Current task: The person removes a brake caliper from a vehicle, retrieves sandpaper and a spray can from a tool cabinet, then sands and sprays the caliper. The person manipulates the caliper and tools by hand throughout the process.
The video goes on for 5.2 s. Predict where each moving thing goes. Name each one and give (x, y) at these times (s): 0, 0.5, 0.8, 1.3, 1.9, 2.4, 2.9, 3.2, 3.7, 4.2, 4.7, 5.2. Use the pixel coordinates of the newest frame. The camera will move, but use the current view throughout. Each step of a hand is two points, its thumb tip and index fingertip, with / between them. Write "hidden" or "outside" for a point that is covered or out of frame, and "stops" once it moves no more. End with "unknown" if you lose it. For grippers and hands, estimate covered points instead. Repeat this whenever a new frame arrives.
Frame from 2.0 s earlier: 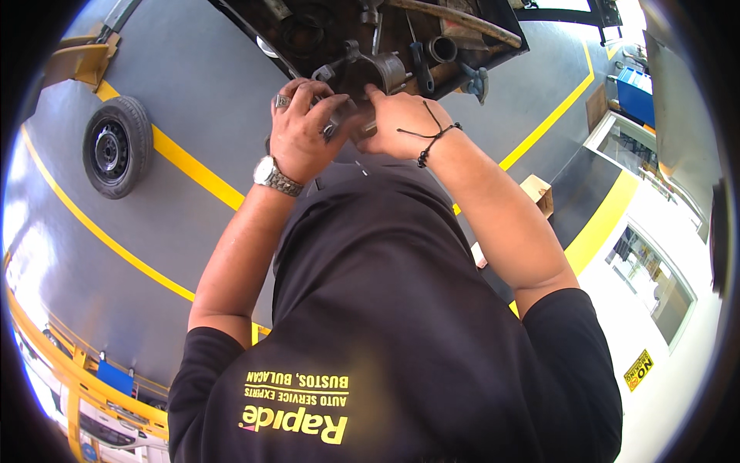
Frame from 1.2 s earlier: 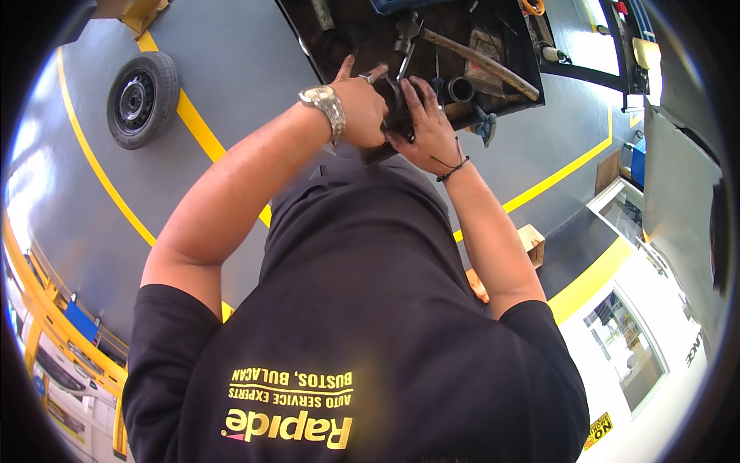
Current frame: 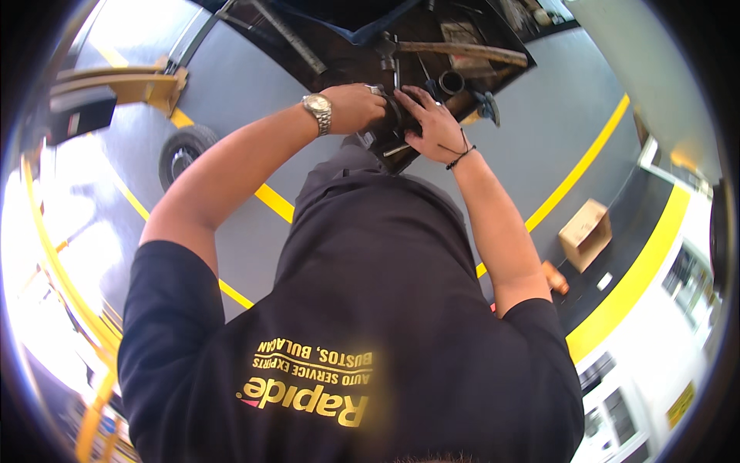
left hand: (365, 120)/(372, 117) (364, 121)/(381, 117) (370, 123)/(382, 120) (368, 125)/(378, 124) (376, 126)/(371, 121) (376, 134)/(383, 125) (383, 129)/(385, 126) (367, 133)/(365, 127) (373, 135)/(371, 123) (352, 112)/(366, 107) (386, 126)/(385, 126) (385, 141)/(384, 136)
right hand: (410, 133)/(398, 91) (403, 128)/(402, 88) (404, 127)/(401, 87) (394, 143)/(406, 87) (390, 142)/(404, 86) (385, 140)/(402, 86) (383, 139)/(397, 86) (385, 140)/(399, 85) (385, 140)/(399, 85) (383, 140)/(400, 86) (390, 143)/(404, 89) (387, 147)/(399, 88)

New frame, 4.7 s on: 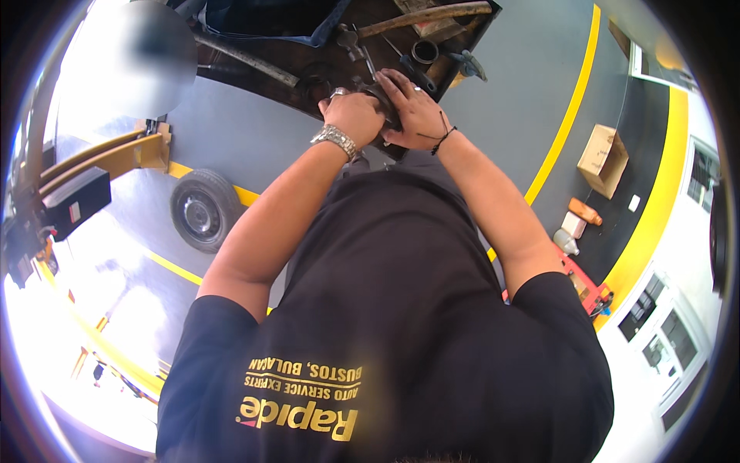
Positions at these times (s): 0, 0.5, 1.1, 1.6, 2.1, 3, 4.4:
left hand: (377, 115)/(376, 115) (380, 130)/(378, 125) (374, 131)/(366, 134) (372, 131)/(376, 127) (381, 111)/(375, 116) (355, 96)/(364, 95) (358, 106)/(374, 106)

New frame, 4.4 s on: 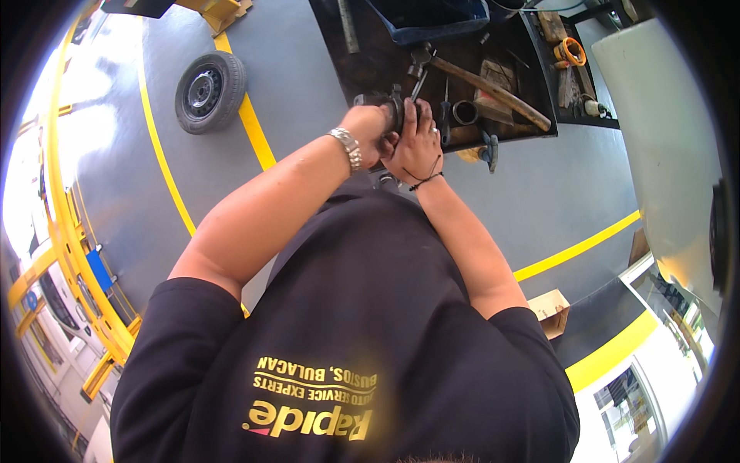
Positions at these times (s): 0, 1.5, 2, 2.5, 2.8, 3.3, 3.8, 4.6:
dark metal brake caliper: (387, 112) (384, 113) (386, 117) (356, 123) (338, 110) (336, 88) (322, 41) (289, 59)
piece of dark sandpaper: hidden (415, 168) (425, 141) (427, 159) (411, 183) (400, 181) (338, 144) (280, 91)
left hand: (382, 106)/(393, 117) (402, 177)/(401, 163) (387, 165)/(375, 123) (362, 170)/(358, 114) (330, 153)/(343, 93) (311, 116)/(351, 89) (251, 89)/(336, 54) (230, 60)/(290, 24)
right hand: (385, 140)/(410, 100) (414, 175)/(411, 158) (427, 144)/(430, 138) (430, 153)/(433, 155) (415, 178)/(417, 184) (401, 191)/(392, 178) (339, 153)/(340, 136) (311, 125)/(284, 79)

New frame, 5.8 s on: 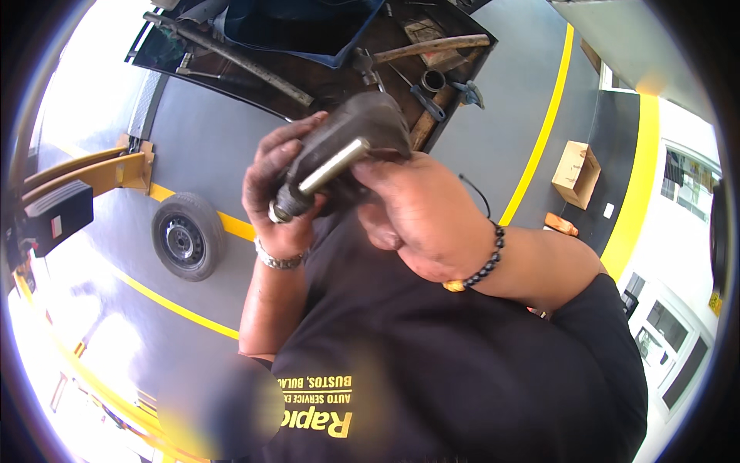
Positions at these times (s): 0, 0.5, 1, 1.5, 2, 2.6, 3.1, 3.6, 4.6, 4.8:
dark metal brake caliper: (341, 150) (338, 140) (338, 164) (324, 176) (313, 176) (335, 168) (335, 157) (368, 162) (377, 162) (378, 170)
piece of dark sandpaper: hidden hidden (342, 185) (344, 208) (317, 202) (332, 202) (341, 189) (361, 208) (371, 197) (378, 204)
left hand: (328, 206)/(292, 146) (308, 190)/(271, 131) (287, 199)/(270, 139) (271, 218)/(262, 151) (229, 218)/(267, 152) (249, 203)/(293, 140) (241, 182)/(288, 125) (263, 187)/(324, 127) (303, 202)/(315, 126) (303, 209)/(306, 128)
right hand: (353, 165)/(341, 197) (348, 183)/(336, 171) (389, 208)/(366, 193) (414, 226)/(378, 213) (387, 212)/(341, 203) (391, 223)/(348, 212) (403, 218)/(360, 197) (414, 213)/(382, 203) (435, 236)/(393, 211) (425, 213)/(384, 203)

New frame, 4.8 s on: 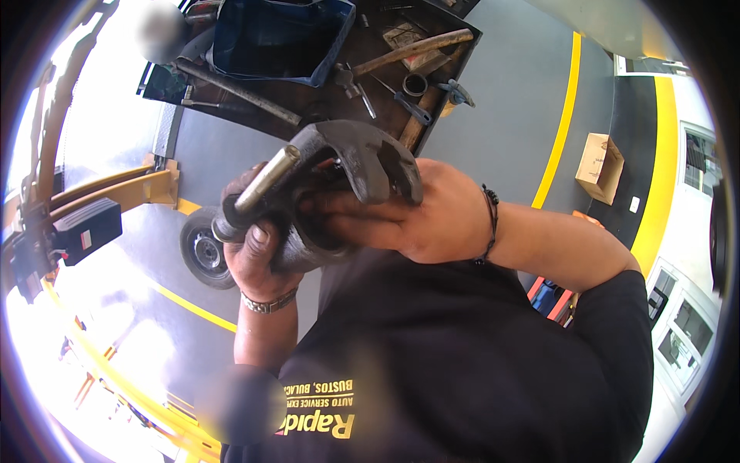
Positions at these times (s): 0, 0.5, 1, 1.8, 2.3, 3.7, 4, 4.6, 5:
dark metal brake caliper: (318, 191) (325, 185) (332, 185) (321, 203) (340, 188) (318, 160) (293, 190) (305, 283) (300, 236)
piece of dark sandpaper: (318, 222) (327, 219) hidden hidden hidden (343, 179) (388, 111) (384, 122) (384, 122)
left hand: (246, 231)/(255, 161) (274, 230)/(263, 159) (288, 233)/(272, 162) (276, 261)/(245, 181) (319, 233)/(285, 171) (274, 175)/(280, 142) (258, 203)/(279, 178) (286, 312)/(292, 280) (283, 275)/(290, 236)
right hand: (372, 227)/(320, 222) (392, 245)/(340, 220) (396, 233)/(349, 217) (374, 243)/(341, 239) (359, 224)/(341, 211) (402, 185)/(362, 179) (396, 119)/(391, 96) outside outside

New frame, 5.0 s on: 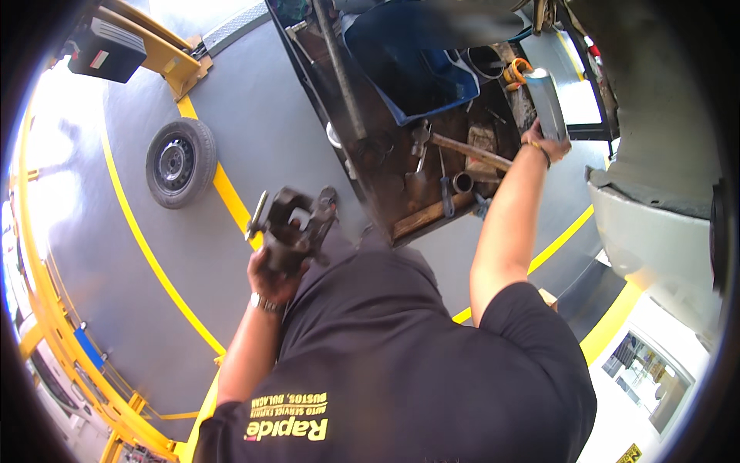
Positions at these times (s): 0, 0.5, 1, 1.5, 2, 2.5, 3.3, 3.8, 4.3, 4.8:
dark metal brake caliper: (294, 227) (377, 157) (387, 166) (387, 163) (407, 165) (402, 164) (404, 158) (411, 158) (407, 158) (409, 166)
aerosol spray can with red nozzle and straw: (547, 106) (473, 241) (411, 225) (419, 225) (442, 230) (442, 237) (423, 234) (422, 233) (418, 234) (412, 235)
left hand: (257, 249)/(283, 219) (345, 149)/(372, 140) (364, 153)/(387, 152) (359, 151)/(388, 151) (379, 155)/(406, 153) (368, 149)/(406, 151) (378, 138)/(414, 143) (394, 136)/(394, 130) (384, 128)/(403, 127) (389, 135)/(417, 140)
right hand: (570, 139)/(561, 131) (453, 252)/(491, 218) (393, 236)/(406, 199) (404, 238)/(415, 202) (422, 240)/(441, 208) (426, 249)/(439, 216) (401, 243)/(416, 213) (408, 241)/(415, 208) (396, 242)/(412, 209) (398, 243)/(410, 212)

